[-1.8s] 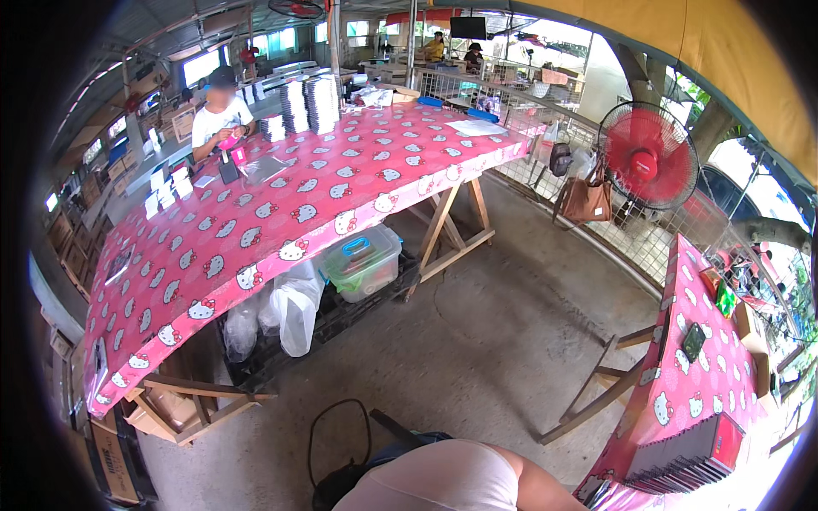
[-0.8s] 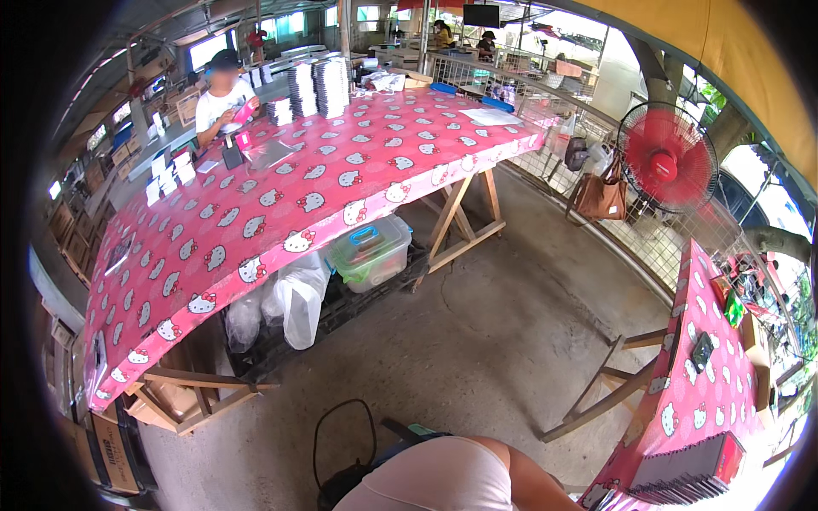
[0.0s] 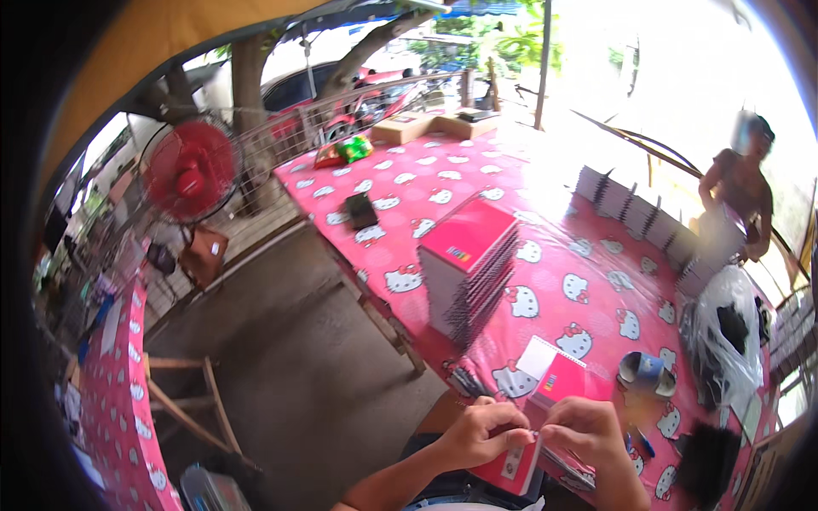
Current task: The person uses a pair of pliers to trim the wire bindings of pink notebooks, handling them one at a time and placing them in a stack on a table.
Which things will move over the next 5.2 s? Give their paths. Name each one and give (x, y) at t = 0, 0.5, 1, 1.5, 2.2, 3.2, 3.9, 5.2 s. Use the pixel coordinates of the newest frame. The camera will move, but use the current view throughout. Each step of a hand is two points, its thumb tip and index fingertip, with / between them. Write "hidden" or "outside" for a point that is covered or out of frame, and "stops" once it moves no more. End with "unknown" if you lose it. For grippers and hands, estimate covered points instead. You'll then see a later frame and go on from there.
pink spiral notebook: (507, 465) (497, 464) (478, 235) (483, 241) stops
pink spiral notebook: (575, 383) (575, 383) (575, 383) (575, 383) (607, 398) (611, 401) (609, 402) (606, 406)
left hand: (527, 440)/(525, 428) (518, 429)/(514, 426) (401, 225)/(423, 222) (370, 304)/(369, 274) (559, 389)/(547, 349) (603, 389)/(610, 377) (607, 391)/(609, 380) (609, 403)/(609, 385)
right hand: (544, 431)/(542, 427) (537, 433)/(537, 414) (509, 214)/(509, 201) (618, 354)/(636, 338) (618, 406)/(630, 402) (708, 424)/(711, 413) (629, 403)/(637, 393) (661, 390)/(664, 379)

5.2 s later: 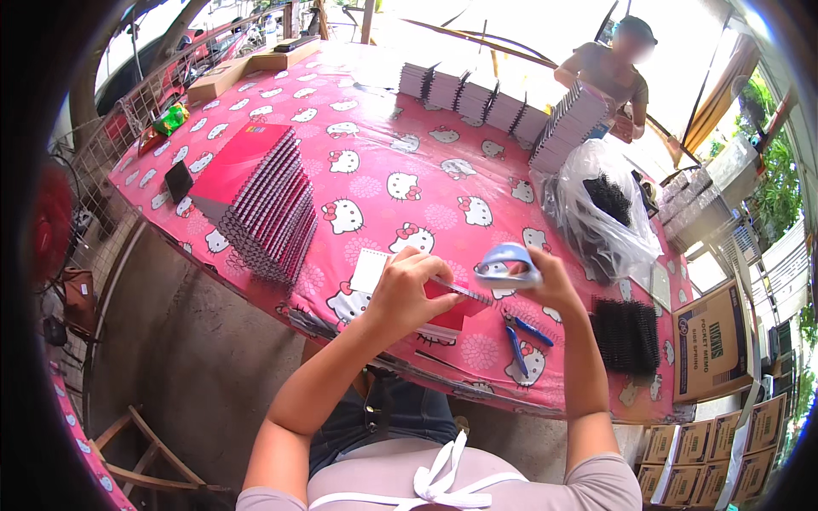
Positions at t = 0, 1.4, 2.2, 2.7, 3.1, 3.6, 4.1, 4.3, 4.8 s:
pink spiral notebook: (447, 304) (446, 291) (445, 298) (462, 291) (463, 277) (461, 273) (463, 273) (462, 271) (451, 271)
black spiral binding wire: (468, 293) (447, 271) (459, 279) hidden hidden hidden hidden hidden hidden
left hand: (455, 299)/(447, 279) (448, 281)/(448, 264) (444, 286)/(442, 271) (469, 280)/(462, 276) (463, 264)/(464, 260) (459, 264)/(462, 260) (461, 267)/(462, 263) (458, 271)/(463, 255) (464, 281)/(459, 265)
right hand: (520, 274)/(522, 261) (426, 312)/(481, 234) (488, 291)/(486, 271) (480, 285)/(492, 268) (488, 267)/(489, 267) (489, 267)/(493, 262) (487, 266)/(495, 255) (489, 265)/(497, 253) unknown

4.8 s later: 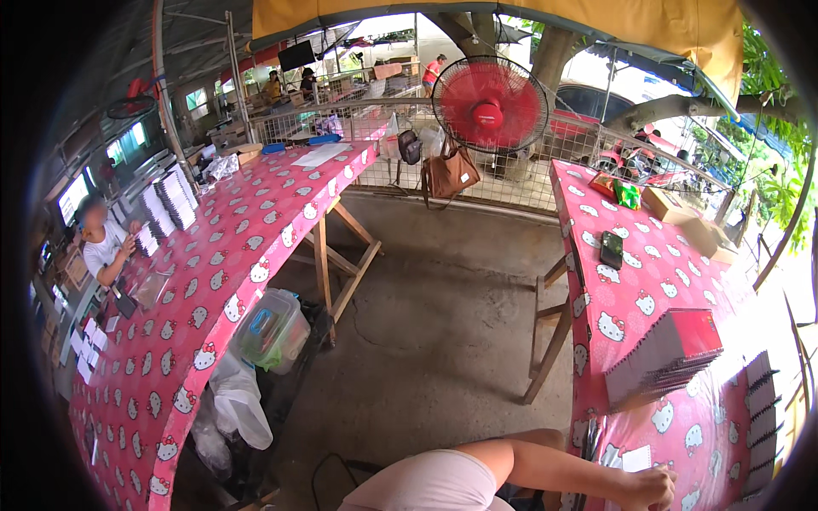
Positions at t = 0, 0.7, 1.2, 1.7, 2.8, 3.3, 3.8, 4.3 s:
pink spiral notebook: (644, 507) (646, 496) (645, 492) (654, 496) (647, 507) (651, 489) (710, 325) (699, 329)
left hand: outside/(653, 509) (654, 489)/(667, 478) (663, 476)/(668, 475) (666, 492)/(671, 489) (646, 505)/(657, 494) (657, 482)/(672, 466) (680, 327)/(686, 302) (682, 301)/(683, 297)

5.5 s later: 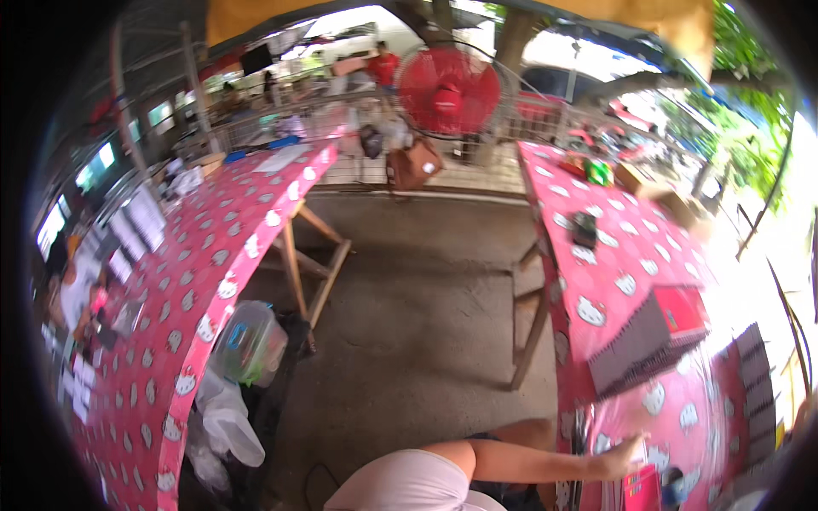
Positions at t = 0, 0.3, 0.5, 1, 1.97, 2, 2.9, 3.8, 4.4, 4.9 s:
pink spiral notebook: (640, 487) (651, 485) (651, 494) (657, 500) (650, 497) (650, 499) (647, 501) (648, 500) (651, 500) (646, 506)
blue slide sandal: (672, 485) (672, 485) (672, 485) (672, 485) (672, 485) (672, 485) (672, 485) (672, 485) (678, 483) outside
left hand: (640, 463)/(647, 432) (637, 472)/(662, 440) (637, 473)/(654, 461) (656, 490)/(667, 480) (656, 509)/(655, 498) (657, 509)/(655, 498) (657, 508)/(655, 499) (653, 504)/(660, 496) (648, 505)/(662, 496) (645, 504)/(656, 494)
right hand: (648, 509)/(654, 510) (639, 498)/(650, 502) (635, 500)/(647, 507) (633, 502)/(647, 505) outside outside outside outside (662, 507)/(677, 500) outside

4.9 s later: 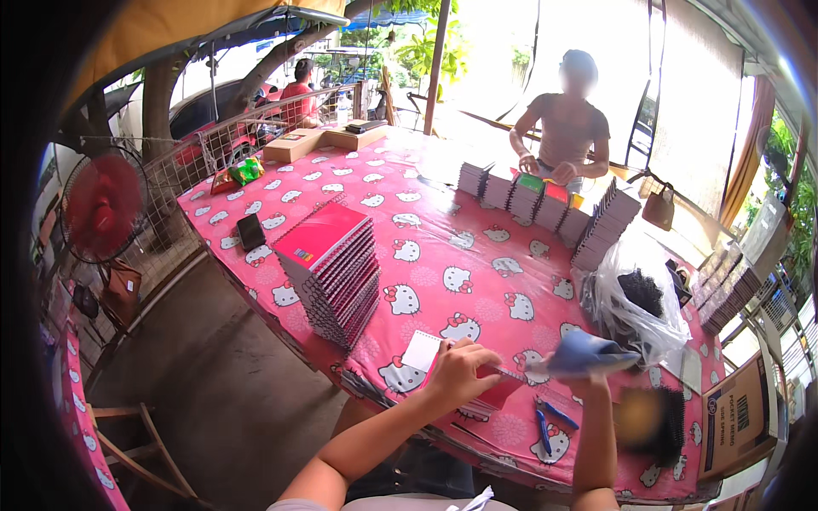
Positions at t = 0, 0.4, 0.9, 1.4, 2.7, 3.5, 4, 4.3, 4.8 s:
pink spiral notebook: (493, 383) (484, 375) (472, 376) (467, 365) (362, 225) (324, 232) stops
blue slide sandal: (582, 358) (549, 333) (496, 337) (527, 353) stops
black spiral binding wire: (505, 372) (487, 359) (477, 363) hidden (401, 252) hidden hidden hidden hidden
left hand: (497, 377)/(496, 363) (462, 358)/(459, 339) (445, 361)/(445, 345) (473, 391)/(481, 382) (270, 255)/(264, 232) (291, 337)/(276, 298) (437, 369)/(423, 340) (443, 373)/(437, 338) (489, 379)/(490, 375)
right hand: (544, 367)/(549, 355) (529, 358)/(531, 333) (517, 349)/(517, 333) (532, 430)/(550, 411) (397, 213)/(397, 199) (504, 372)/(520, 365) (494, 378)/(513, 366) (486, 382)/(506, 372) (566, 377)/(580, 372)

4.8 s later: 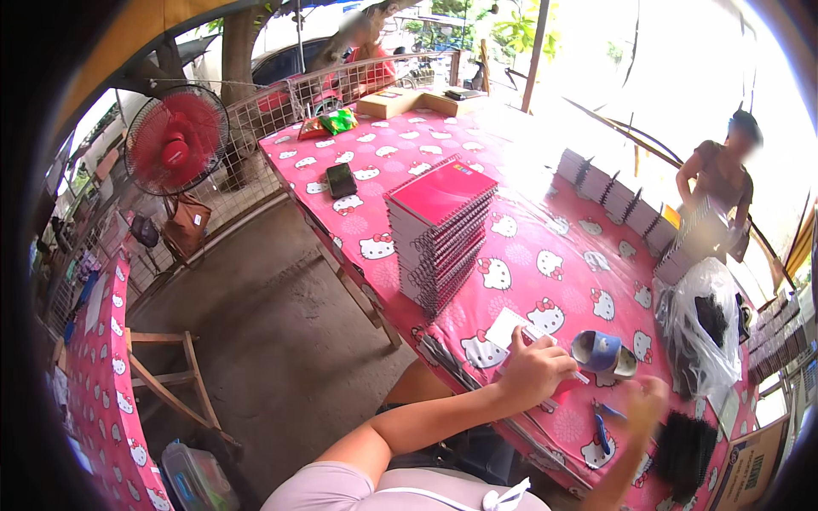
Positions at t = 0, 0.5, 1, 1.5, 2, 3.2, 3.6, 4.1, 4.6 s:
blue slide sandal: (603, 354) (603, 354) (603, 354) (603, 354) (603, 354) (603, 354) (647, 342) (637, 356) (579, 338)
black spiral binding wire: hidden hidden hidden (577, 377) (579, 373) (594, 389) (586, 382) (576, 373) (557, 361)
left hand: (569, 373)/(571, 369) (575, 369)/(570, 365) (566, 371)/(565, 364) (567, 376)/(562, 365) (566, 374)/(569, 362) (558, 375)/(559, 361) (563, 373)/(564, 355) (556, 369)/(560, 352) (526, 353)/(531, 333)
right hand: (630, 387)/(643, 386) (672, 421)/(680, 420) (676, 407)/(682, 400) (578, 379)/(582, 370) (574, 384)/(583, 373) (623, 359)/(629, 344) (620, 367)/(630, 349) (616, 359)/(621, 354) (593, 359)/(593, 327)

